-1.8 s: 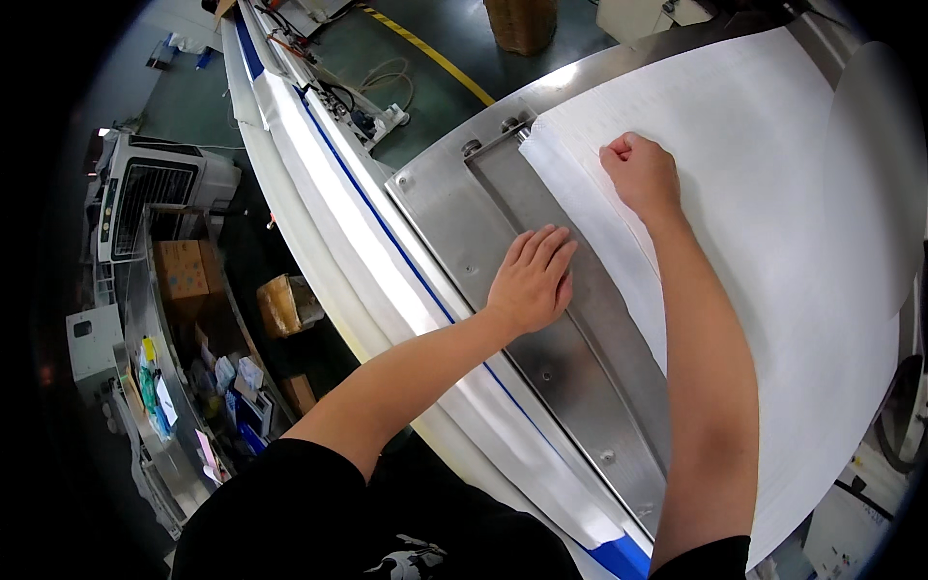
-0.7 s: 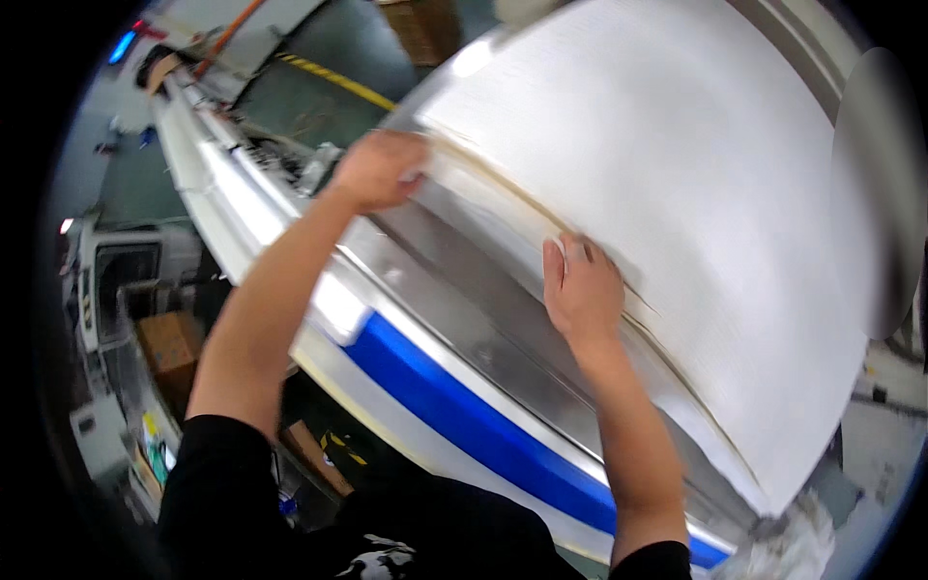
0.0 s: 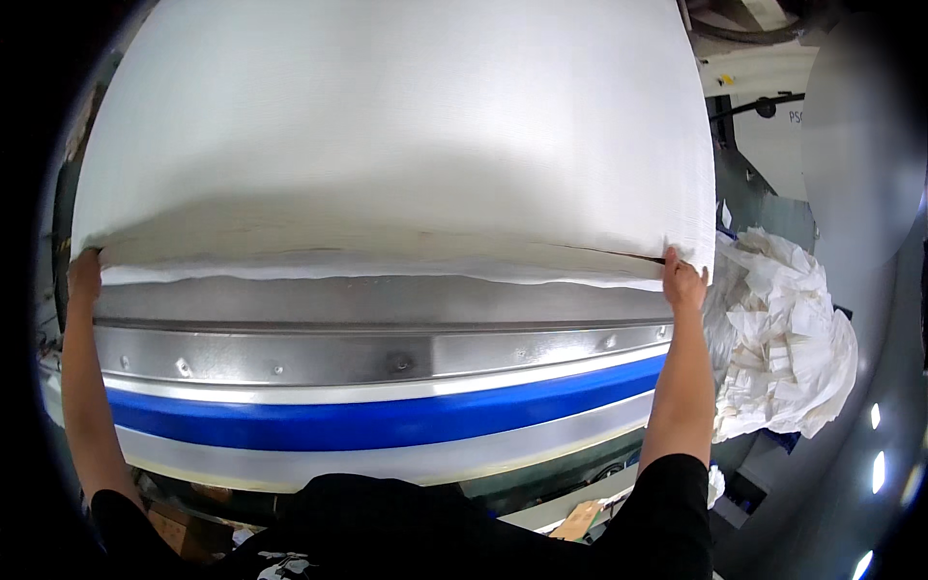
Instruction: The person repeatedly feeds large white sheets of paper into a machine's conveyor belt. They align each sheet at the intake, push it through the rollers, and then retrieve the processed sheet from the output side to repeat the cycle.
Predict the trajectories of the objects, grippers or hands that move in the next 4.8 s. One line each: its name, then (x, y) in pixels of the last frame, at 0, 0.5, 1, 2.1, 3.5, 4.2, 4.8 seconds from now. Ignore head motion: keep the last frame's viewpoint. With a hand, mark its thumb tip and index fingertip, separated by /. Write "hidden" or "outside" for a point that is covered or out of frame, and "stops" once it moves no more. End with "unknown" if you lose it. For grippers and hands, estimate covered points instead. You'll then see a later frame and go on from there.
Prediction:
long folded white paper bundle: (392, 257) (379, 259) (307, 318) (317, 432) (370, 418) (282, 428) (282, 428)
left hand: (93, 256)/(97, 248) (89, 261)/(96, 251) (62, 330)/(68, 318) (96, 369)/(96, 362) (549, 412)/(541, 402) (210, 301)/(206, 284) (173, 292)/(156, 277)
right hand: (675, 255)/(674, 273) (701, 301)/(702, 287) (742, 346)/(739, 330) (685, 405)/(685, 404) (634, 431)/(626, 416) (577, 408)/(589, 406) (187, 270)/(200, 260)

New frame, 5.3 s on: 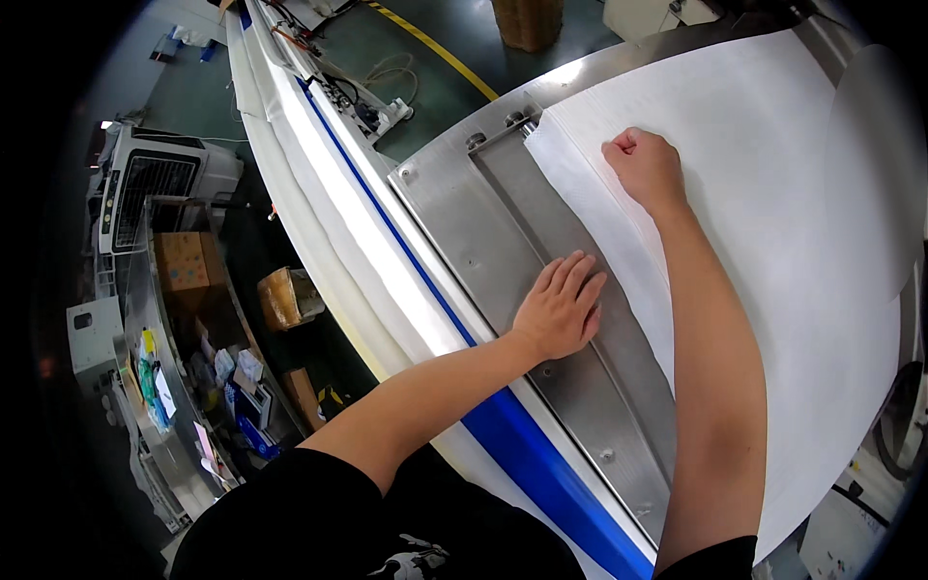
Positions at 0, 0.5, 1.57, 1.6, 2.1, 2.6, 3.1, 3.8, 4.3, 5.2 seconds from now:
long folded white paper bundle: (645, 283) (637, 270) (659, 368) (662, 374) (661, 438) (670, 440) (568, 474) (517, 458) (529, 476) (467, 405)
left hand: (596, 309)/(603, 274) (593, 298)/(606, 265) (532, 152)/(551, 144) (532, 149)/(546, 142) (489, 92)/(493, 94) (512, 101)/(526, 100) (344, 208)/(369, 202) (350, 204)/(346, 196) (502, 292)/(507, 275) (535, 220)/(538, 196)
right hand: (612, 147)/(618, 153) (619, 149)/(622, 153) (735, 504)/(724, 507) (736, 513)/(726, 515) (723, 569)/(724, 566) outside outside outside outside (661, 531)/(663, 530)

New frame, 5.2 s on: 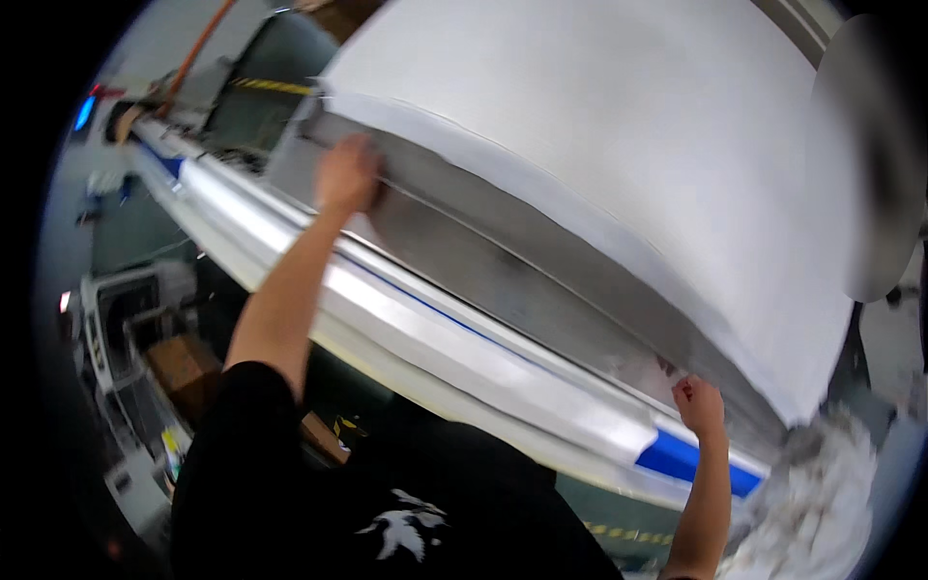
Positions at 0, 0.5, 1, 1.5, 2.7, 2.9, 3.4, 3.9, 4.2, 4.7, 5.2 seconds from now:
long folded white paper bundle: (573, 215) (573, 215) (516, 168) (499, 162) (590, 276) (587, 291) (585, 280) (515, 358) (495, 394) (478, 379) (544, 406)
left hand: (370, 155)/(365, 139) (386, 160)/(382, 137) (387, 160)/(380, 135) (358, 102)/(356, 76) (322, 99)/(327, 96) (300, 99)/(307, 95) (312, 94)/(327, 91) (231, 210)/(249, 205) (247, 256)/(254, 253) (251, 213)/(250, 209) (508, 296)/(521, 281)
right hand: (678, 390)/(682, 390) (403, 87)/(411, 86) (389, 67)/(398, 68) (393, 66)/(402, 66) (793, 379)/(786, 389) (792, 409)/(793, 404) (809, 436)/(811, 424) (782, 487)/(782, 476) (748, 503)/(747, 502) (739, 500)/(738, 502) (732, 507)/(734, 501)

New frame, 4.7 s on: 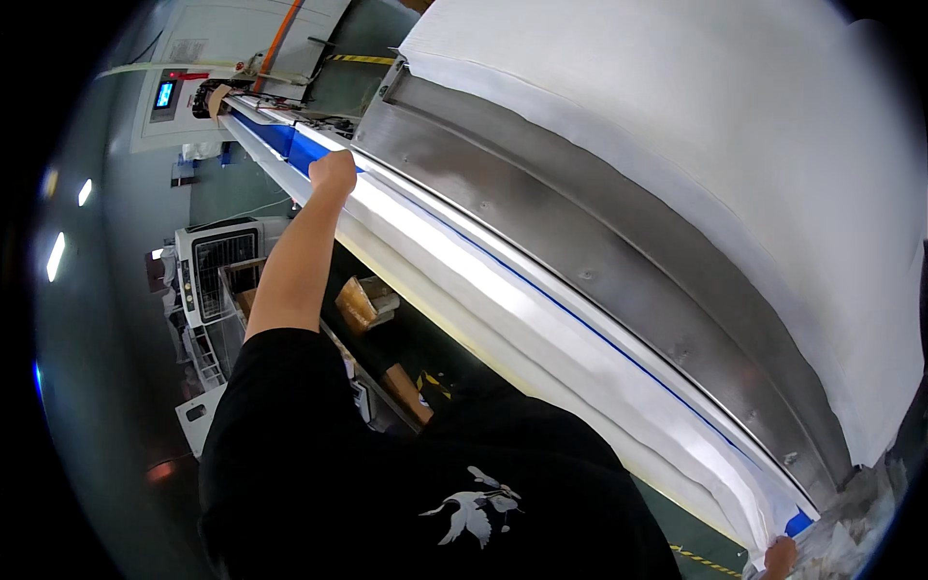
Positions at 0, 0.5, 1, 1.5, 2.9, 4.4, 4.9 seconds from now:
long folded white paper bundle: (551, 345) (609, 386) (627, 389) (577, 345) (577, 345) hidden hidden
long folded white paper bundle: (674, 188) (674, 188) (674, 188) (674, 188) (561, 117) (709, 253) (713, 254)
left hand: (345, 168)/(346, 165) (578, 259)/(591, 245) (599, 265)/(612, 259) (503, 157)/(502, 132) (478, 114)/(464, 87) (403, 68)/(416, 63) (383, 69)/(390, 66)
right hand: (775, 546)/(774, 548) (766, 552)/(770, 545) (795, 523)/(804, 518) (788, 466)/(791, 464) (473, 36)/(482, 38) (867, 409)/(859, 419) (854, 461)/(861, 450)

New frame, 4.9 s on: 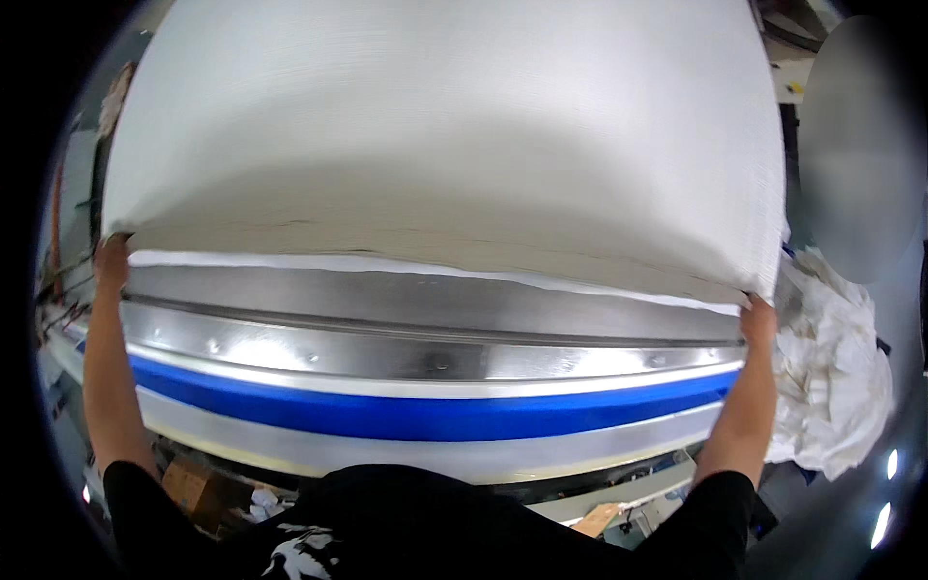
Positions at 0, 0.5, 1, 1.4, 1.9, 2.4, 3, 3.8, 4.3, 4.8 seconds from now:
long folded white paper bundle: (428, 249) (396, 243) (409, 394) (378, 380) (444, 373) (445, 361) hidden hidden hidden hidden
left hand: (120, 242)/(124, 233) (98, 288)/(105, 276) (158, 380)/(162, 372) (147, 351)/(148, 352) (187, 328)/(183, 315) (180, 331)/(178, 321) (398, 420)/(400, 406) (342, 447)/(348, 429) (330, 400)/(330, 388) (313, 402)/(316, 396)
right hand: (746, 309)/(748, 294) (790, 369)/(790, 350) (728, 425)/(727, 418) (722, 422)/(723, 417) (711, 424)/(718, 410) (711, 401)/(714, 397) (439, 401)/(444, 392) (356, 421)/(365, 414) (320, 415)/(328, 407) (312, 410)/(319, 401)

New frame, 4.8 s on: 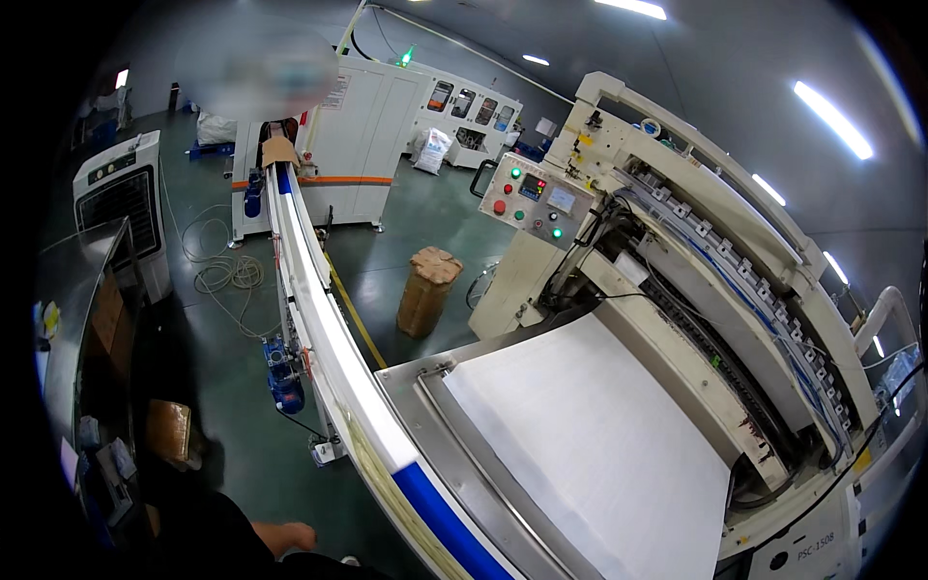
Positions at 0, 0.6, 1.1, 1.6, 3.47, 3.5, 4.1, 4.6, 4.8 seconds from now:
left hand: (311, 546)/(309, 545) (325, 547)/(321, 543) (327, 555)/(324, 552) (322, 554)/(322, 552) stops
right hand: (431, 557)/(435, 558) (426, 557)/(430, 556) (420, 558)/(425, 557) (420, 567)/(425, 565) outside outside outside stops

